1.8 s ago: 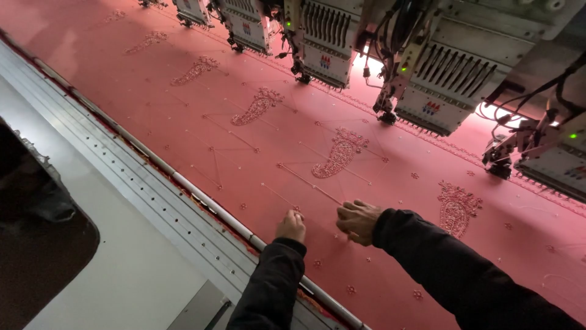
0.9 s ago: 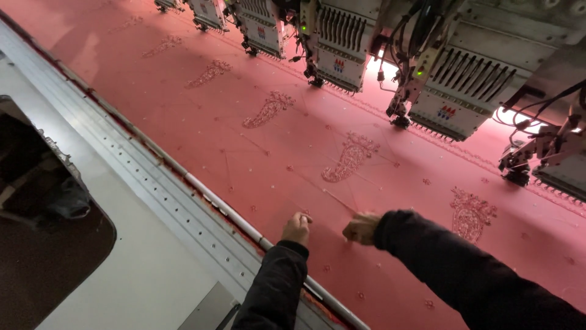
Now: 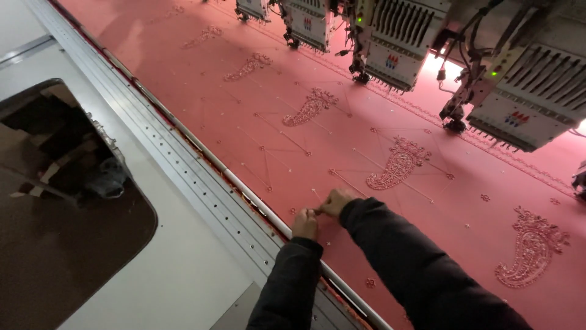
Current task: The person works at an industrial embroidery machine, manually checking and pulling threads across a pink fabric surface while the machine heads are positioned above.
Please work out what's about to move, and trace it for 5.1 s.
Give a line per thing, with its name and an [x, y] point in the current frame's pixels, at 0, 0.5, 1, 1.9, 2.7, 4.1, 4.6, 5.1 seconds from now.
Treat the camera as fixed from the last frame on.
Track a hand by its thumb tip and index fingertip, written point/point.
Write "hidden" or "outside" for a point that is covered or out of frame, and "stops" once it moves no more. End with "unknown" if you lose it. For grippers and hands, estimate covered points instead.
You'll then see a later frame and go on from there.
bunch of loose pink threads: [317, 211] [317, 200] [351, 194] [361, 199] [359, 200] [368, 204] [363, 205] [363, 208]
left hand: [311, 209]/[313, 213] [293, 206]/[302, 206] [321, 186]/[313, 186] [316, 174]/[320, 178] [316, 187]/[313, 178] [352, 199]/[355, 195] [344, 202]/[355, 197] [354, 205]/[354, 201]
right hand: [318, 209]/[324, 210] [318, 208]/[324, 203] [343, 219]/[338, 224] [378, 207]/[381, 208] [369, 215]/[382, 216] [385, 217]/[378, 219] [379, 217]/[370, 220] [370, 216]/[364, 222]

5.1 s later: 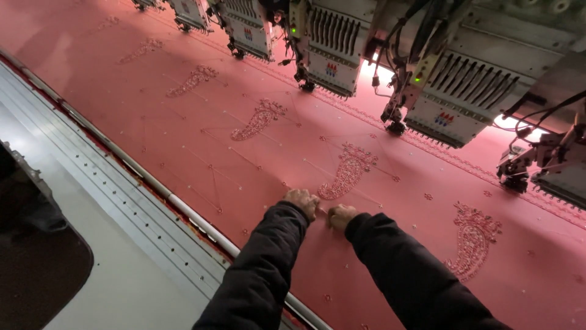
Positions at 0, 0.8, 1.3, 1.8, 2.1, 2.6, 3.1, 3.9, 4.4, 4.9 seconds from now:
bunch of loose pink threads: [322, 211] [334, 231] [351, 258] [389, 225] [373, 208] [367, 208] [382, 216] [399, 229] [402, 224] [360, 204]
left hand: [313, 209]/[313, 205] [332, 236]/[328, 226] [341, 265]/[346, 261] [341, 214]/[348, 212] [340, 216]/[345, 216] [370, 209]/[356, 211] [362, 199]/[359, 202] [346, 220]/[354, 218] [374, 255]/[385, 254] [316, 173]/[319, 170]
right hand: [331, 217]/[326, 225] [338, 235]/[335, 243] [356, 271]/[357, 275] [401, 223]/[392, 222] [372, 204]/[369, 209] [378, 201]/[371, 206] [394, 213]/[388, 209] [410, 224]/[410, 224] [412, 213]/[413, 216] [347, 206]/[364, 199]

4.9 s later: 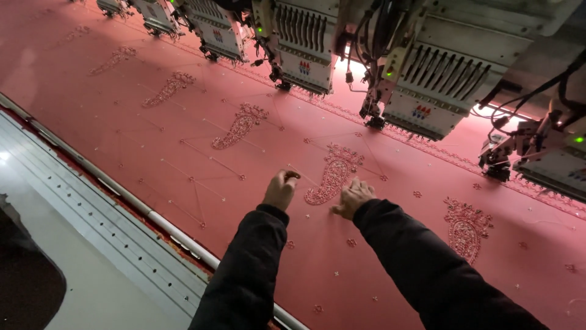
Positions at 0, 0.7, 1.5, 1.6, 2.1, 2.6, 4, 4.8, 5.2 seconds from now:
bunch of loose pink threads: [342, 205] [332, 194] [340, 210] [349, 223] [399, 210] [381, 208] [296, 187] [293, 177] [296, 177]
left hand: [295, 178]/[298, 174] [330, 196]/[317, 189] [328, 219]/[332, 215] [342, 229]/[343, 229] [331, 205]/[335, 211] [361, 192]/[365, 193] [283, 179]/[288, 177] [292, 180]/[283, 179] [288, 180]/[291, 185]
right hand: [330, 209]/[347, 200] [338, 191]/[336, 180] [345, 217]/[342, 221] [352, 232]/[350, 237] [410, 200]/[403, 200] [383, 181]/[384, 186] [312, 180]/[303, 181] [292, 168]/[292, 173] [296, 179]/[296, 181]

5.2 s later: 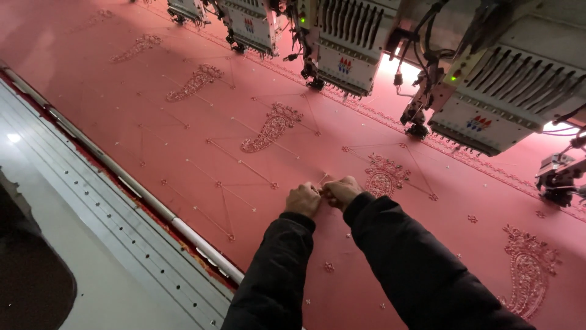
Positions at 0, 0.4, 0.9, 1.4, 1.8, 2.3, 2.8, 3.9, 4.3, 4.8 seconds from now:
bunch of loose pink threads: [321, 188] [314, 186] [356, 215] [389, 197] [381, 184] [387, 182] [399, 215] [403, 177] [405, 176] [397, 195]
left hand: [313, 191]/[315, 196] [313, 196]/[314, 199] [357, 223]/[361, 226] [379, 196]/[383, 196] [371, 178]/[376, 182] [377, 179]/[382, 177] [381, 225]/[394, 218] [393, 169]/[400, 166] [404, 164]/[406, 163] [394, 190]/[404, 186]
right hand: [321, 189]/[321, 192] [321, 182]/[310, 177] [368, 212]/[356, 206] [397, 190]/[406, 183] [391, 190]/[396, 186] [396, 186]/[387, 187] [413, 228]/[401, 230] [405, 175]/[408, 176] [413, 180]/[408, 179] [405, 211]/[391, 215]

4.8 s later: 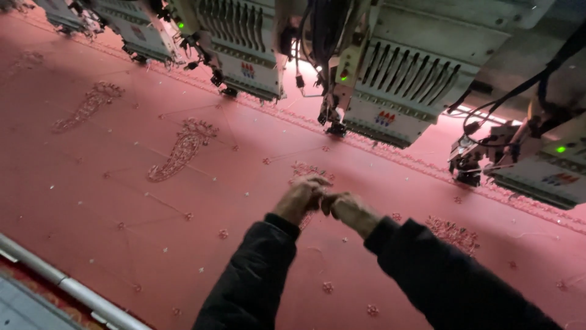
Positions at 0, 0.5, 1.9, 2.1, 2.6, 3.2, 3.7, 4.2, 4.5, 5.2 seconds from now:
bunch of loose pink threads: [325, 194] [280, 162] [304, 170] [323, 180] [329, 182] [337, 167] [345, 158] [347, 161] [331, 185] [293, 153]
left hand: [320, 190]/[331, 183] [264, 162]/[267, 150] [299, 186]/[310, 175] [313, 189]/[323, 185] [330, 179]/[328, 174] [337, 166]/[341, 152] [341, 165]/[345, 161] [344, 158]/[348, 163] [332, 179]/[332, 185] [285, 147]/[284, 153]
right hand: [335, 209]/[323, 215] [285, 167]/[297, 147] [315, 180]/[304, 186] [333, 185]/[323, 193] [365, 183]/[365, 171] [342, 164]/[345, 160] [351, 165]/[353, 160] [359, 164]/[347, 170] [342, 193]/[340, 201] [296, 144]/[309, 140]

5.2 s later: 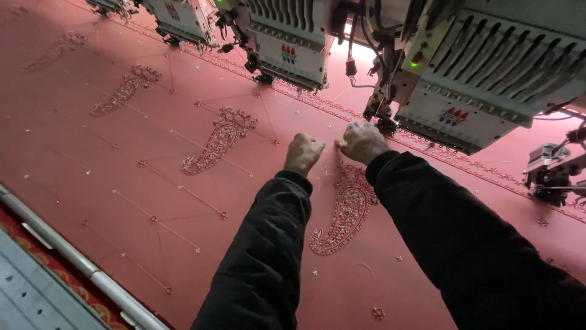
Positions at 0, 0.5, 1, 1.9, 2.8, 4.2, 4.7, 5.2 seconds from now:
bunch of loose pink threads: [330, 151] [335, 143] [339, 145] [342, 273] [301, 309] [332, 329] [374, 327] outside
left hand: [322, 145]/[321, 151] [332, 133]/[323, 137] [335, 142]/[330, 146] [330, 314]/[324, 281] [288, 324]/[293, 298] [308, 325]/[316, 310] outside outside
right hand: [334, 142]/[348, 138] [334, 142]/[344, 134] [348, 141]/[339, 150] [338, 318]/[326, 285] outside/[293, 306] outside outside/[375, 329] outside

